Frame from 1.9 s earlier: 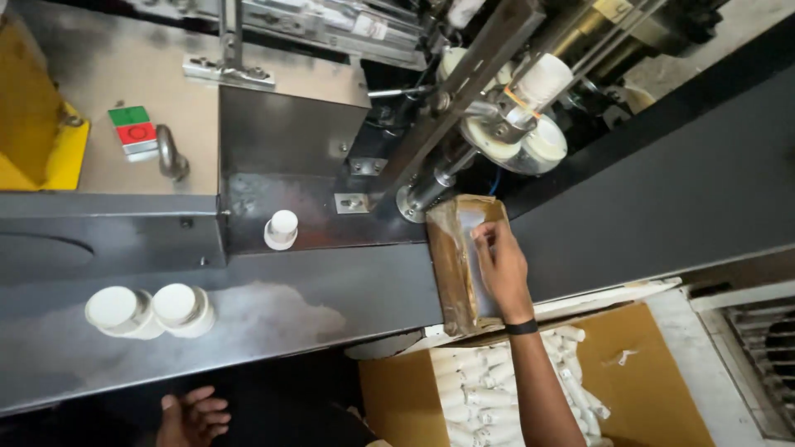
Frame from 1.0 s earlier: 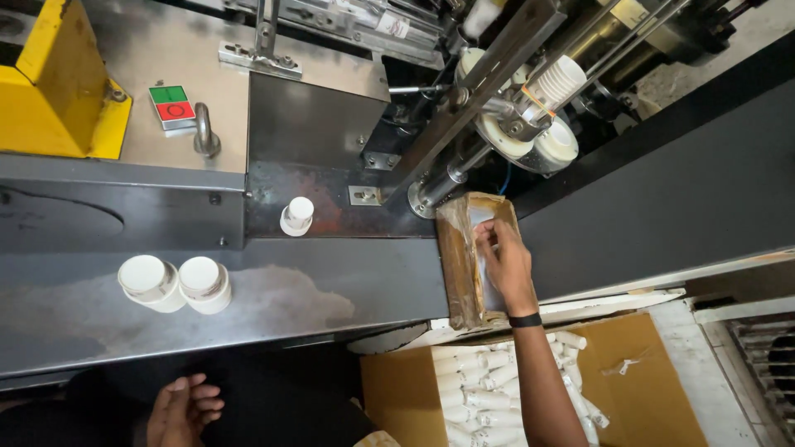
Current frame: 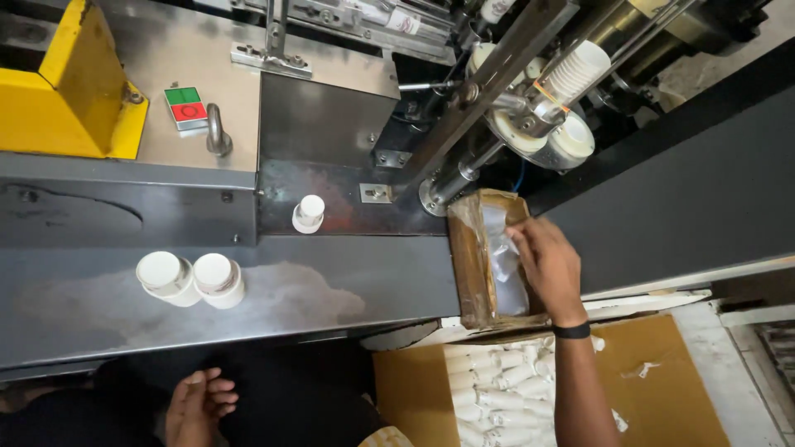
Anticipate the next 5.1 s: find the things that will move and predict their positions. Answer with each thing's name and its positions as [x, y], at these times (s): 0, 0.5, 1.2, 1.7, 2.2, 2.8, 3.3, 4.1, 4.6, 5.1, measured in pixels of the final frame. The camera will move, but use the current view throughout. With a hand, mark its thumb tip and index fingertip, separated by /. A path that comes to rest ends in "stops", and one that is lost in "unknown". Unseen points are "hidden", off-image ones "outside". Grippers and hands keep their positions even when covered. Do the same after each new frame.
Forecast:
clear plastic sleeve: [506, 252] [393, 280] [255, 379] [200, 393] [227, 324] [270, 339] [231, 396] [486, 402] hidden hidden
tall stack of white paper cups: [219, 281] [219, 281] [219, 281] [219, 281] [219, 281] [267, 350] [233, 428] [486, 402] hidden hidden
left hand: [199, 376]/[213, 374] [261, 387]/[265, 356] [237, 410]/[238, 415] [196, 433]/[192, 433] [232, 382]/[221, 371] [258, 398]/[243, 375] [234, 429]/[240, 385] [333, 403]/[336, 383] [187, 405]/[191, 398] [201, 413]/[188, 409]
right hand: [511, 234]/[515, 232] [376, 278]/[385, 276] [235, 400]/[242, 374] outside/[251, 437] [243, 343]/[245, 324] [271, 403]/[271, 390] [218, 405]/[220, 385] [665, 168]/[661, 135] [603, 58]/[610, 39] [429, 163]/[448, 116]

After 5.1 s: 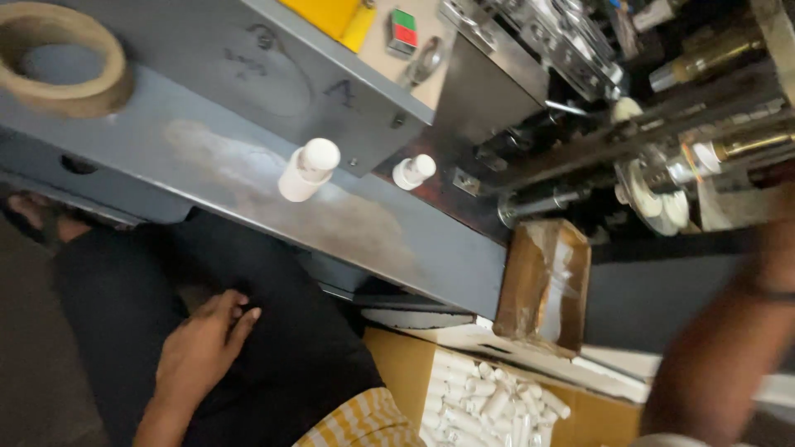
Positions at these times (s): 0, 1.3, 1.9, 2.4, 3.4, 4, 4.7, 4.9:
clear plastic sleeve: hidden hidden hidden hidden hidden hidden [583, 276] [610, 265]
left hand: [253, 312]/[238, 303] [250, 327]/[233, 314] [263, 316]/[247, 297] [256, 321]/[238, 308] [252, 334]/[237, 312] [242, 338]/[233, 322] unknown
right hand: [619, 182]/[664, 150] [324, 232]/[337, 191] [775, 160]/outside [764, 139]/outside [336, 228]/[357, 156] [565, 285]/[570, 278] [579, 275]/[582, 276] [589, 274]/[597, 281]

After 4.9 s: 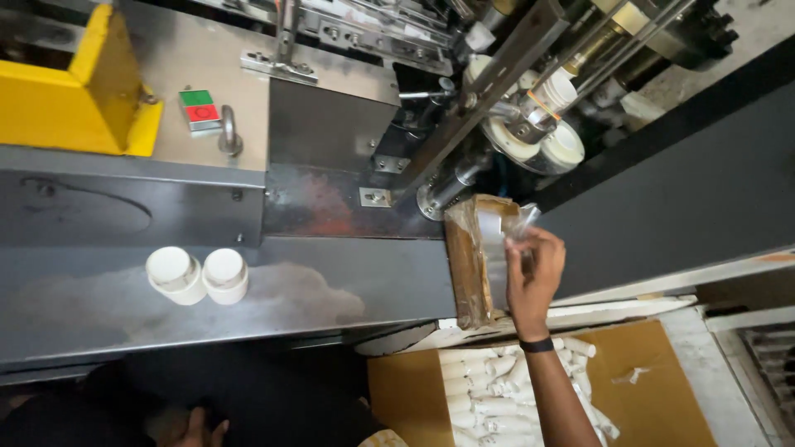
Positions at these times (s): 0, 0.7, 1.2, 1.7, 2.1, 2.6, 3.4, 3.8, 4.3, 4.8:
tall stack of white paper cups: [225, 276] [225, 276] [225, 276] [225, 276] [225, 276] [257, 321] [237, 438] outside hidden hidden
clear plastic sleeve: [519, 230] [222, 410] outside [184, 439] [196, 339] [248, 320] [223, 441] [211, 446] hidden hidden
left hand: [222, 415]/[203, 405] outside outside [254, 437]/[258, 425] [220, 376]/[210, 351] [239, 393]/[230, 371] [236, 422]/[234, 403] outside/[183, 441] [312, 399]/[294, 381] [277, 390]/[259, 373]
right hand: [504, 246]/[514, 250] [184, 375]/[199, 360] outside outside [230, 336]/[227, 321] [277, 356]/[286, 345] outside/[214, 428] [326, 314]/[319, 306] outside outside/[152, 435]

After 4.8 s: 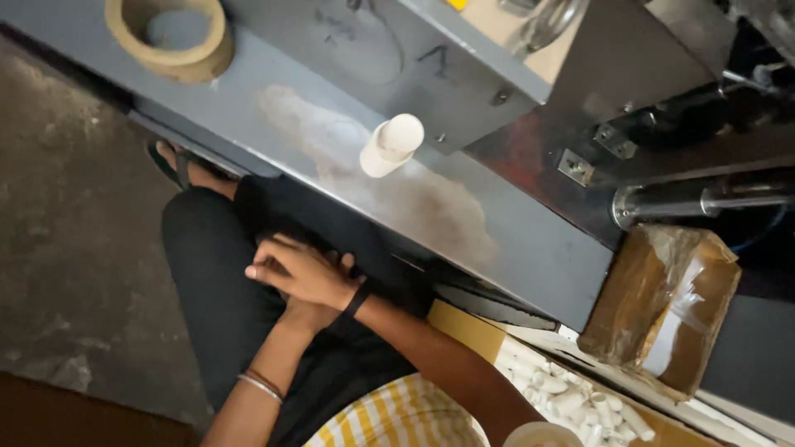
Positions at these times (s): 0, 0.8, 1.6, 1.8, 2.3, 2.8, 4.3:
left hand: [358, 283]/[347, 259] [358, 251]/[346, 243] [341, 289]/[345, 265] stops
right hand: [250, 273]/[259, 263] [287, 356]/[263, 321] [258, 340]/[260, 326] [283, 298]/[286, 280] [253, 343]/[254, 324] [253, 338]/[256, 321] [245, 339]/[250, 319]

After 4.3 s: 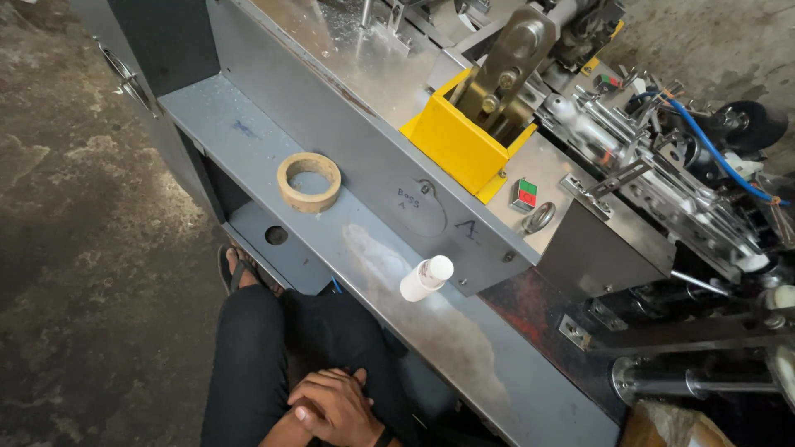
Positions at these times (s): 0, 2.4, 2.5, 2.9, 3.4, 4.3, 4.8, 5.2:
stack of printed white paper cups: hidden outside outside outside [718, 367] [376, 347] [379, 347] [373, 349]
single white paper cup: hidden hidden hidden hidden hidden [437, 335] [436, 340] [449, 316]
right hand: [300, 409]/[296, 401] [440, 357]/[434, 339] [479, 363]/[473, 344] outside unknown

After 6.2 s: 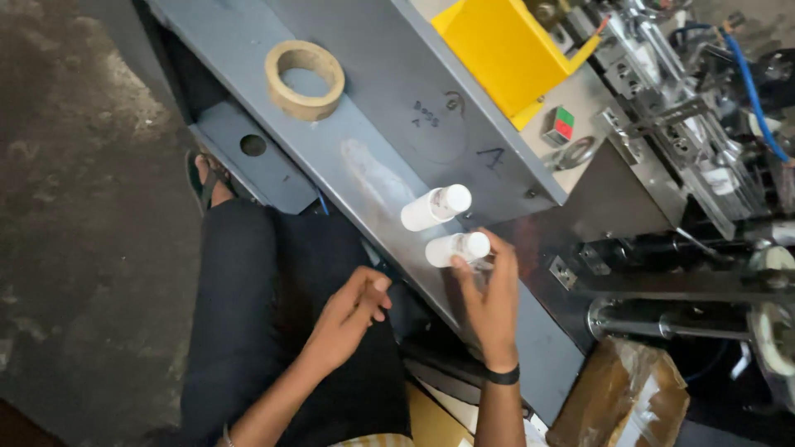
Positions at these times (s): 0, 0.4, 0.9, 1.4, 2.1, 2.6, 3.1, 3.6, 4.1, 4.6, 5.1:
stack of printed white paper cups: [456, 250] [439, 234] stops
single white paper cup: [467, 261] [462, 263] [443, 274] [445, 265] [389, 300] [387, 304] [387, 299] [390, 300] [389, 286] [389, 290] [393, 291]
left hand: [377, 288]/[387, 288] [406, 311]/[400, 308] [410, 312]/[402, 305] [406, 311]/[399, 307] [384, 301]/[387, 291] [375, 300]/[377, 297] [364, 288]/[364, 286] [372, 311]/[367, 285] [371, 331]/[379, 320] [371, 332]/[378, 322] [374, 332]/[366, 334]
right hand: [454, 262]/[482, 231] [461, 270]/[477, 251] [431, 277]/[454, 265] [433, 273]/[458, 258] [393, 314]/[394, 277] [386, 322]/[399, 303] [386, 315]/[405, 294] [395, 304]/[422, 296] [394, 301]/[406, 267] [404, 292]/[405, 268] [419, 286]/[416, 276]

